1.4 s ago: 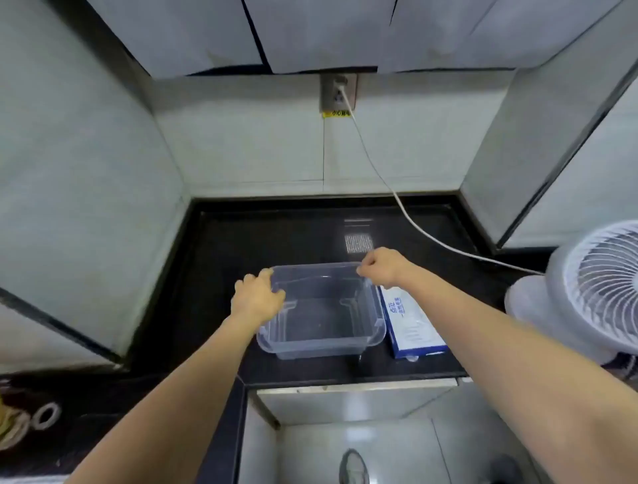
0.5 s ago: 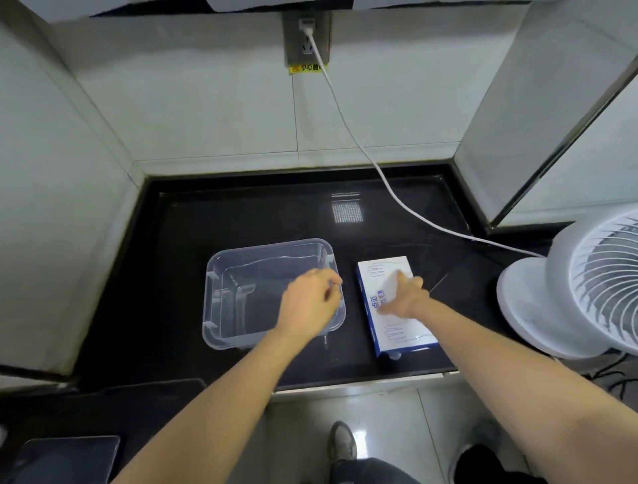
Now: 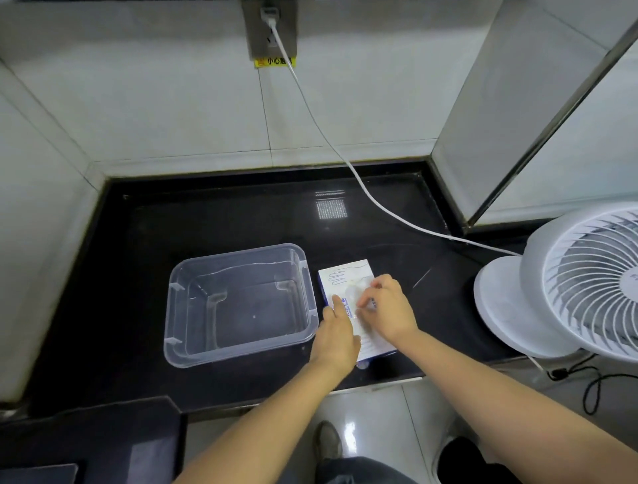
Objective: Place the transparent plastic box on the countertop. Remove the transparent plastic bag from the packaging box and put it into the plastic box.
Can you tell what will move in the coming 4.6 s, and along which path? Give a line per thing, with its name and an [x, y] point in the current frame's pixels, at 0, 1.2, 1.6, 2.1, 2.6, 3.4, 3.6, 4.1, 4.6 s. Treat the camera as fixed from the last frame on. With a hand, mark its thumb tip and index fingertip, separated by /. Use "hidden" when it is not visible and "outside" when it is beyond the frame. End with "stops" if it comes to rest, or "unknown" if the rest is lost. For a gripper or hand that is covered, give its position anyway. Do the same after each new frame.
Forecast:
clear disposable plastic glove: [357, 294] [353, 299] [356, 293] [359, 261] [346, 267] [225, 276] [230, 281] [238, 287] [238, 288]
left hand: [353, 332]/[333, 290] [362, 321]/[334, 284] [364, 322]/[334, 285] [365, 324]/[333, 285] [348, 250]/[347, 257] [209, 271]/[216, 276] [200, 269]/[213, 273] [211, 268]/[219, 272] [202, 267]/[207, 292]
right hand: [361, 307]/[359, 306] [351, 291]/[357, 301] [352, 284]/[354, 293] [374, 228]/[359, 235] [356, 227]/[337, 222] [262, 252]/[256, 254] [289, 247]/[282, 250] [260, 247]/[269, 254] [269, 245]/[284, 238]

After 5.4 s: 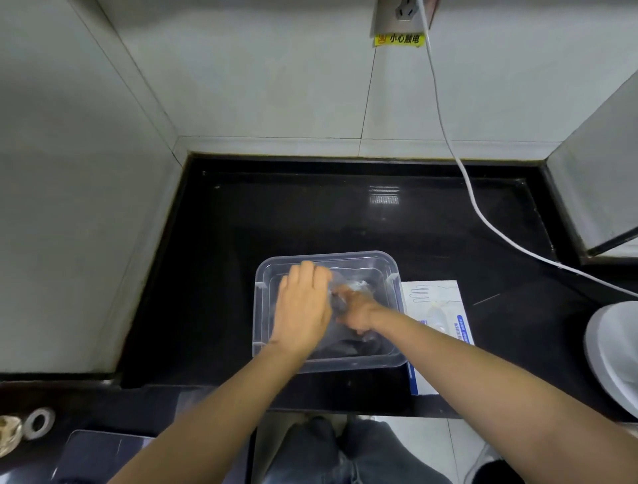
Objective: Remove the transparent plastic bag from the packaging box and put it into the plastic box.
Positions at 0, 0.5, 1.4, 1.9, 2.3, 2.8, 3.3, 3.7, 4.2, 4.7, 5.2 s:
transparent plastic box: [330, 311] [330, 311] [330, 311] [330, 311] [330, 311] [330, 311] [330, 311] [330, 311] [330, 346] [341, 362] [341, 362]
blue and white glove packaging box: [439, 334] [439, 334] [439, 334] [439, 334] [437, 350] [436, 361] stops
clear disposable plastic glove: [341, 311] [332, 319] stops
clear disposable plastic glove: hidden hidden hidden [528, 365] [533, 396] [552, 448] [565, 472] outside [466, 431] outside outside
left hand: [317, 300]/[324, 284] [318, 340]/[330, 285] [455, 347]/[446, 324] [440, 369]/[429, 326] [447, 378]/[425, 322] [441, 387]/[421, 331] [437, 393]/[417, 336] [416, 350]/[408, 352] [373, 407]/[376, 385] [324, 308]/[328, 313] [333, 337]/[335, 339]
right hand: [347, 312]/[336, 302] [340, 299]/[336, 294] [445, 327]/[455, 341] [440, 330]/[449, 333] [431, 349]/[447, 353] [438, 344]/[453, 352] [471, 308]/[464, 307] [486, 275]/[470, 271] [425, 277]/[416, 271] [383, 317]/[391, 296] [387, 316]/[376, 316]

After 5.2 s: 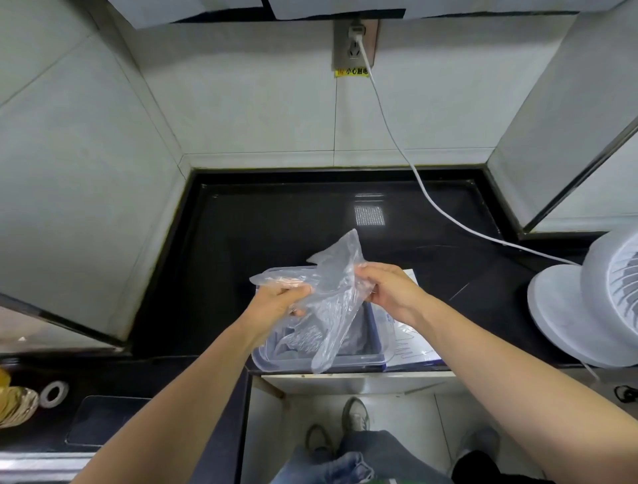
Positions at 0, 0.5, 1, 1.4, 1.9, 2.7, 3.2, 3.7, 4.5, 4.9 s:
blue and white glove packaging box: [406, 322] [406, 322] [406, 322] [406, 322] [406, 322] [408, 312] [401, 267] [384, 262] [394, 263] [399, 266]
clear disposable plastic glove: [327, 291] [316, 282] [320, 294] [322, 287] [332, 293] [370, 296] stops
clear disposable plastic glove: hidden hidden hidden hidden hidden hidden hidden [400, 252] [413, 223] [463, 236]
left hand: [311, 285]/[313, 290] [301, 281]/[293, 304] [301, 303]/[304, 292] [318, 302]/[315, 284] [320, 316]/[318, 308] [385, 307]/[368, 315] [398, 251]/[389, 264] [379, 249]/[370, 259] [387, 252]/[378, 261] [391, 252]/[381, 261]
right hand: [353, 268]/[345, 270] [358, 267]/[361, 273] [340, 303]/[329, 300] [334, 324]/[325, 315] [352, 273]/[343, 271] [412, 305]/[423, 313] [408, 256]/[414, 260] [406, 243]/[407, 252] [413, 231]/[420, 250] [485, 219]/[480, 226]

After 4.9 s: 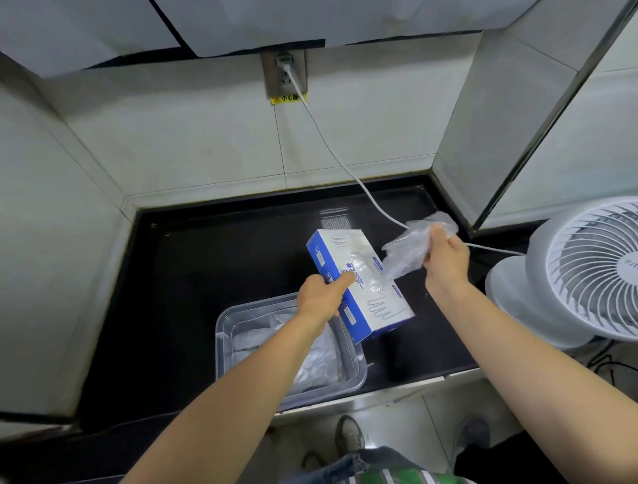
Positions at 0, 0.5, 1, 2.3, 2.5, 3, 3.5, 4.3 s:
blue and white glove packaging box: [360, 283] [383, 297] [386, 333] stops
clear disposable plastic glove: [414, 247] [424, 306] [396, 311] [291, 300] [286, 301] [282, 334] [282, 346] [294, 353]
left hand: [349, 273]/[341, 282] [375, 281]/[356, 301] [341, 306]/[341, 315] [267, 296]/[271, 298] [242, 282]/[267, 295] [263, 320]/[264, 340] [275, 351]/[254, 332] [290, 359]/[284, 347]
right hand: [431, 228]/[427, 236] [400, 289]/[391, 295] [391, 288]/[392, 291] [323, 279]/[321, 280] [323, 283]/[321, 285] [340, 269]/[336, 264] [312, 360]/[291, 336] [300, 315]/[291, 315]

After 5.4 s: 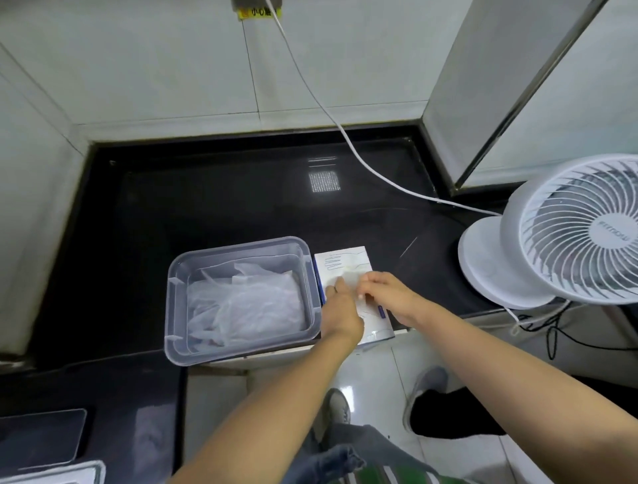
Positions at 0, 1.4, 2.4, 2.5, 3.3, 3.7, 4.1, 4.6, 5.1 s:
clear disposable plastic glove: [353, 283] [361, 244] [244, 296] [248, 298] [252, 299] [238, 304] stops
left hand: [354, 314]/[343, 277] [365, 234]/[364, 237] [220, 289]/[225, 301] [224, 287]/[227, 300] [247, 341]/[244, 291] [274, 264]/[276, 271] [362, 303]/[356, 287] [361, 322]/[341, 285] [362, 319]/[338, 272]
right hand: [358, 294]/[362, 297] [364, 238]/[349, 240] [268, 281]/[255, 278] [273, 301]/[259, 290] [267, 310]/[267, 288] [343, 262]/[341, 262] [368, 291]/[370, 299] [361, 285]/[372, 293] [369, 285]/[385, 296]

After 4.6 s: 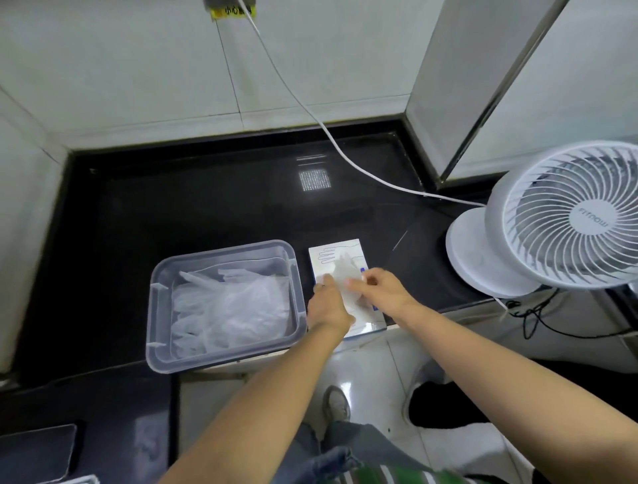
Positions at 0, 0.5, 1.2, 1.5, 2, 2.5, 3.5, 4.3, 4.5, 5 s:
transparent plastic box: [226, 305] [226, 305] [226, 305] [226, 305] [226, 305] [226, 305] [226, 305] [226, 305] [226, 305] [214, 309]
clear disposable plastic glove: [346, 273] [358, 270] [348, 254] [321, 268] [282, 266] [230, 296] [206, 308] [222, 312] [222, 312] [199, 309]
left hand: [352, 320]/[331, 284] [353, 316]/[327, 271] [343, 290]/[347, 296] [319, 236]/[325, 253] [249, 242]/[260, 254] [184, 266]/[203, 276] [181, 291]/[184, 264] [215, 350]/[208, 288] [217, 344]/[211, 286] [282, 319]/[269, 291]
right hand: [350, 282]/[362, 291] [358, 282]/[374, 292] [352, 220]/[363, 240] [320, 238]/[340, 253] [308, 227]/[308, 225] [266, 256]/[276, 273] [242, 289]/[238, 287] [246, 322]/[252, 285] [236, 305]/[237, 287] [286, 282]/[281, 288]

